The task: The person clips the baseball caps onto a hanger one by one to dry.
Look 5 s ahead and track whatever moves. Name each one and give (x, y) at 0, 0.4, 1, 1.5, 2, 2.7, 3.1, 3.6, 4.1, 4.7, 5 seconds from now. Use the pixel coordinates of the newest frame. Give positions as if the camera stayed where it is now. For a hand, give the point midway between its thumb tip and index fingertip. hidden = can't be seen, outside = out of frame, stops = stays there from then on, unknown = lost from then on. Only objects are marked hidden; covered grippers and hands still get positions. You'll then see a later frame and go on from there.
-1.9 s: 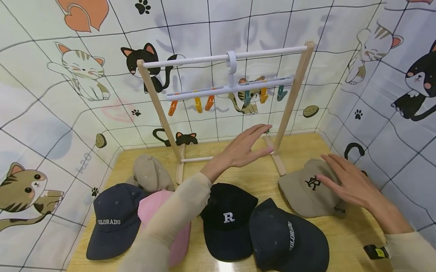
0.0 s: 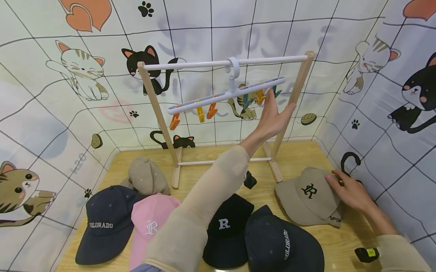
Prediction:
beige baseball cap with black logo: (311, 196) (311, 196) (311, 197) (311, 197) (310, 197) (309, 193) (310, 189) (307, 185) (303, 183) (295, 178) (291, 174)
left hand: (284, 92) (281, 89) (279, 89) (277, 89) (279, 86) (282, 88) (290, 92) (291, 97) (290, 102) (290, 109) (289, 110)
right hand: (335, 173) (337, 175) (338, 176) (339, 176) (339, 174) (328, 167) (324, 165) (321, 165) (318, 162) (309, 155) (304, 150)

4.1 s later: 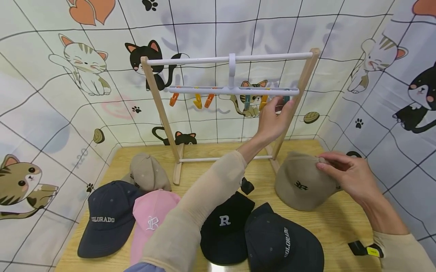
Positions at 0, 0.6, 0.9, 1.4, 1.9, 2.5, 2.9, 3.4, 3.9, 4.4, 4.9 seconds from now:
beige baseball cap with black logo: (305, 181) (298, 177) (293, 172) (289, 168) (288, 163) (284, 161) (281, 160) stops
left hand: (294, 99) (293, 106) (292, 108) (292, 109) (297, 113) (296, 113) (293, 112) stops
right hand: (320, 161) (312, 154) (307, 148) (301, 143) (299, 139) (296, 137) (293, 137) (292, 135) (292, 133) stops

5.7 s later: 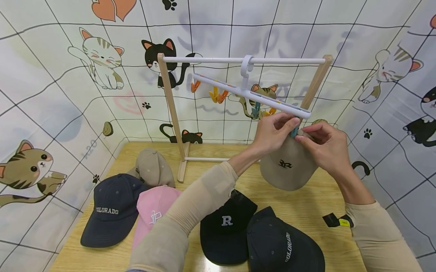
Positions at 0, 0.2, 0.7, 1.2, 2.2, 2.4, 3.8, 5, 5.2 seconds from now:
beige baseball cap with black logo: (287, 162) (288, 162) (289, 161) (289, 160) (286, 158) (285, 159) (272, 160) stops
white hanger with colored clips: (245, 93) (245, 93) (246, 93) (250, 91) (250, 91) (250, 91) (250, 84) stops
left hand: (302, 119) (302, 119) (300, 119) (285, 124) (278, 118) (280, 115) (274, 116) (269, 117) (270, 118)
right hand: (303, 134) (303, 134) (302, 134) (303, 134) (300, 136) (300, 136) (300, 156) (259, 208) (255, 214)

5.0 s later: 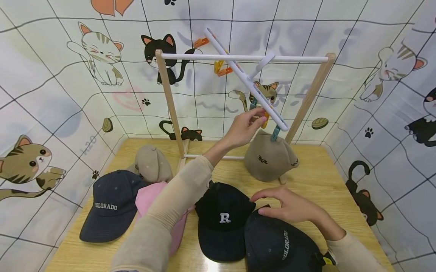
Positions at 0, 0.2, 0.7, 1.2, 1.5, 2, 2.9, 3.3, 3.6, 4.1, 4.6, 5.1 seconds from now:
dark navy COLORADO baseball cap: (281, 243) (281, 243) (277, 243) (278, 243) (280, 243) (281, 241) (282, 236) (284, 227) (284, 222) (281, 211) (277, 193) (272, 183)
left hand: (270, 115) (270, 116) (269, 117) (268, 117) (268, 117) (269, 117) (273, 117) (275, 118) (275, 118) (275, 117) stops
right hand: (258, 206) (254, 212) (250, 222) (248, 225) (250, 224) (256, 222) (270, 208) (275, 199) (279, 193) (283, 186) (286, 170) (282, 159)

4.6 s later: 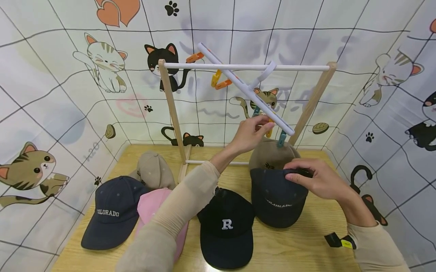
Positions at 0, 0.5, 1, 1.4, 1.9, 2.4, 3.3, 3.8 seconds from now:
dark navy COLORADO baseball cap: (279, 197) (273, 188) (267, 174) (260, 174) (258, 170) (262, 170) stops
right hand: (288, 175) (283, 163) (276, 156) (269, 153) (269, 148) (271, 147) (277, 146) (278, 144)

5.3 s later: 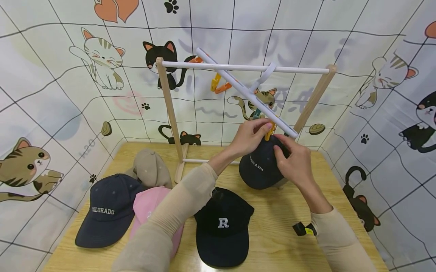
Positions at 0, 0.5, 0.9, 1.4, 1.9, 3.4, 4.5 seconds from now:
left hand: (276, 123) (275, 122) (274, 122) (272, 122) (271, 122) (248, 123) (251, 114)
right hand: (278, 140) (279, 143) (280, 144) (280, 149) (272, 158) (236, 182) (219, 190)

